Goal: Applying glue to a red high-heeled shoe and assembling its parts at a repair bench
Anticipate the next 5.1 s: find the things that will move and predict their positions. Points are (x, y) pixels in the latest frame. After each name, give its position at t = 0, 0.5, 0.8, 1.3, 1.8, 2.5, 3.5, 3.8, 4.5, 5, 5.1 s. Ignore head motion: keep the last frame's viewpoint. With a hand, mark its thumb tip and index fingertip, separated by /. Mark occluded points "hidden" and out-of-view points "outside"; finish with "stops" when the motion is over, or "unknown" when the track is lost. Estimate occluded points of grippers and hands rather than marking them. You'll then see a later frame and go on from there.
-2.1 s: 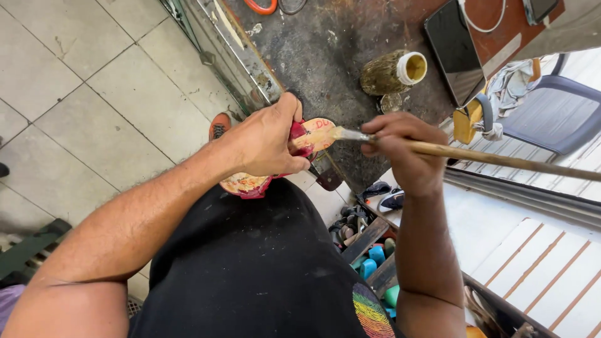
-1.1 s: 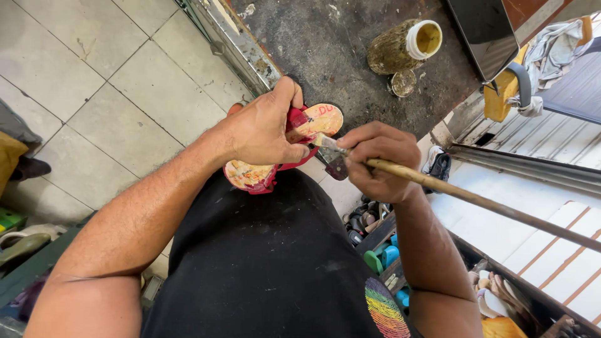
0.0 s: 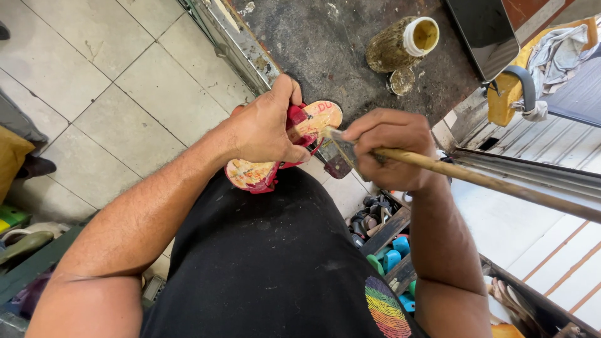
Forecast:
red flowered sandal: (284, 146) (284, 148) (283, 147) (283, 146) (281, 146) (282, 145) (278, 133) (248, 132) (299, 71) (287, 79) (287, 81)
long wooden glue brush: (460, 174) (463, 204) (461, 200) (459, 205) (473, 171) (469, 148) (520, 158) (502, 183) (536, 182) stops
left hand: (305, 159)/(296, 107) (305, 159)/(297, 107) (306, 158)/(297, 108) (307, 159)/(297, 106) (307, 157)/(297, 104) (308, 158)/(297, 104) (293, 167)/(269, 92) (285, 167)/(248, 142) (354, 158)/(358, 111) (347, 136)/(345, 106) (345, 135)/(345, 107)
right hand: (352, 147)/(361, 158) (354, 152)/(361, 163) (350, 151)/(359, 161) (350, 151)/(356, 165) (362, 136)/(372, 148) (351, 115)/(360, 123) (480, 155)/(482, 139) (449, 188)/(471, 169) (454, 188)/(455, 181) (467, 178)/(461, 173) (466, 177)/(459, 171)

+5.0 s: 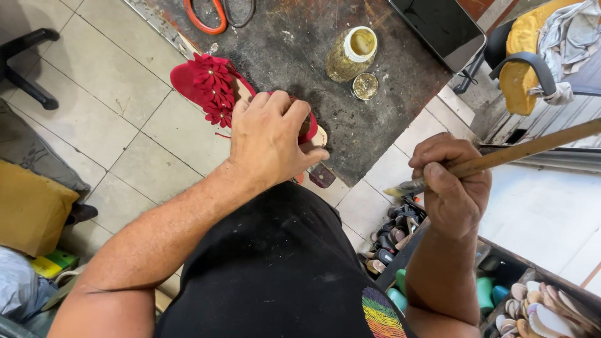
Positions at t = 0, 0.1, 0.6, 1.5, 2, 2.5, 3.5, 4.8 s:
red flowered sandal: (246, 101) (247, 103) (248, 111) (254, 112) (255, 110) (253, 110) (249, 109) (249, 105)
long wooden glue brush: (498, 158) (496, 160) (489, 172) (449, 193) (442, 171) (442, 187) (437, 125) (426, 187)
left hand: (314, 144)/(303, 116) (313, 144)/(303, 117) (313, 141)/(316, 137) (299, 135)/(295, 136) (294, 132)/(289, 134) (291, 129)/(290, 132) (294, 127)/(292, 128) (295, 122)/(297, 125)
right hand: (431, 168)/(427, 163) (429, 166)/(424, 161) (412, 160)/(410, 159) (342, 143)/(343, 149) (339, 141)/(342, 148) (340, 153)/(342, 159) (334, 127)/(347, 125) (331, 153)/(339, 158)

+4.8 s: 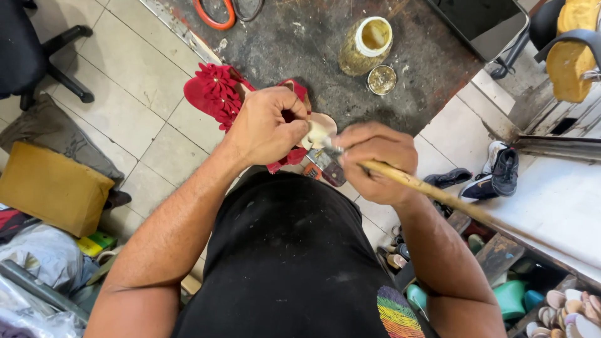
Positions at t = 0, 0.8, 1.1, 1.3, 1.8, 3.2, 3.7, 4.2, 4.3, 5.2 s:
red flowered sandal: (255, 107) (253, 110) (251, 110) (247, 111) stops
long wooden glue brush: (441, 196) (430, 184) (468, 153) (367, 72) (347, 68) (375, 67) (528, 150) (557, 8) outside (469, 117)
left hand: (303, 124)/(304, 127) (302, 125)/(304, 127) (312, 127)/(306, 126) (313, 119)/(305, 134) (308, 136)/(311, 125) (310, 150)/(302, 121) (283, 139)/(282, 138) (293, 137)/(311, 117) (295, 139)/(311, 123) (290, 132)/(296, 106)
right hand: (339, 156)/(348, 162) (354, 154)/(355, 163) (368, 153)/(374, 156) (332, 137)/(341, 132) (322, 133)/(326, 122) (343, 119)/(348, 110) (476, 118)/(453, 115) (384, 32)/(379, 35) (364, 37)/(360, 28) (403, 103)/(392, 113)

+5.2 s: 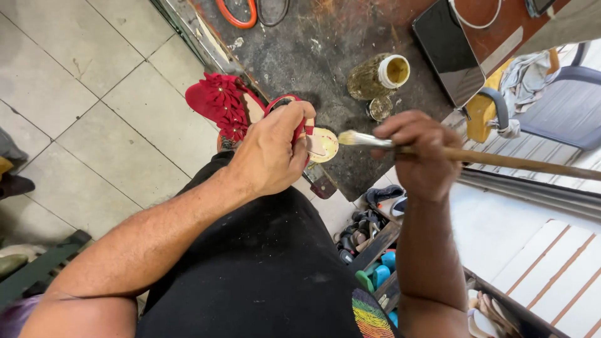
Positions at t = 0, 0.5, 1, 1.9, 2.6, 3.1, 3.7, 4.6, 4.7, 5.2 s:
long wooden glue brush: (474, 157) (455, 148) (463, 157) (455, 146) (463, 178) (556, 131) (569, 35) (465, 188) (460, 190) (456, 184)
left hand: (302, 142)/(315, 119) (302, 139)/(316, 106) (305, 138)/(318, 104) (305, 139)/(314, 99) (307, 137)/(309, 103) (324, 154)/(312, 132) (302, 155)/(318, 119) (311, 151)/(322, 127) (311, 152)/(319, 131) (311, 151)/(314, 134)
right hand: (420, 135)/(406, 141) (344, 136)/(356, 135) (366, 145)/(376, 144) (340, 132)/(359, 132) (356, 148)/(376, 154) (484, 100)/(471, 98) (452, 54)/(461, 48) (377, 171)/(391, 162) (363, 169)/(376, 163) (349, 158)/(357, 162)

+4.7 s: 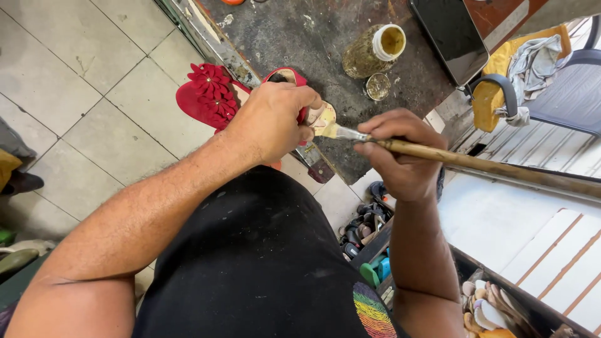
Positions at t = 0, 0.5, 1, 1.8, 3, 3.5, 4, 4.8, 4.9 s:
red flowered sandal: (254, 102) (254, 103) (253, 104) (257, 104) (258, 105) (259, 102) (260, 106) outside (232, 18)
long wooden glue brush: (462, 161) (458, 157) (463, 157) (457, 171) (453, 145) (274, 141) (469, 7) (293, 57) (274, 123)
left hand: (310, 132)/(318, 109) (309, 131)/(312, 113) (309, 130)/(310, 114) (309, 121)/(315, 115) (301, 116)/(317, 99) (285, 97)/(292, 93) (274, 96)/(287, 76) (257, 62)/(251, 53) (259, 95)/(253, 80)
right hand: (362, 144)/(375, 137) (348, 134)/(356, 138) (359, 125)/(363, 132) (351, 131)/(358, 138) (373, 126)/(384, 126) (288, 151)/(309, 142) (348, 85)/(360, 82) (286, 105)/(291, 104) (280, 130)/(277, 131)

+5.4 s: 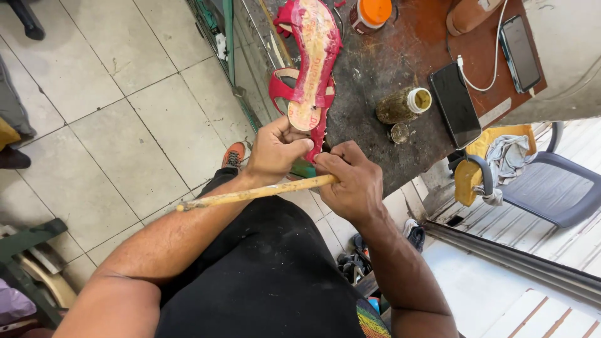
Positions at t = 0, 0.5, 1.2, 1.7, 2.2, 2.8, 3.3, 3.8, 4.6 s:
red flowered sandal: (313, 64) (321, 48) (330, 18) (333, 27) (330, 18) (348, 42) (356, 30) outside outside
long wooden glue brush: (277, 190) (297, 182) outside outside (497, 131) (474, 198) (429, 94) outside outside
left hand: (310, 143)/(309, 132) (317, 113)/(308, 94) (319, 73)/(322, 40) (318, 101)/(332, 86) (315, 104)/(345, 80) (334, 130)/(356, 89) (355, 117)/(365, 80) outside outside
right hand: (319, 160)/(314, 164) (322, 152)/(319, 150) (347, 48)/(370, 21) (370, 68)/(386, 49) (508, 130)/(438, 105) (371, 125)/(387, 125) (361, 136)/(372, 120) outside outside

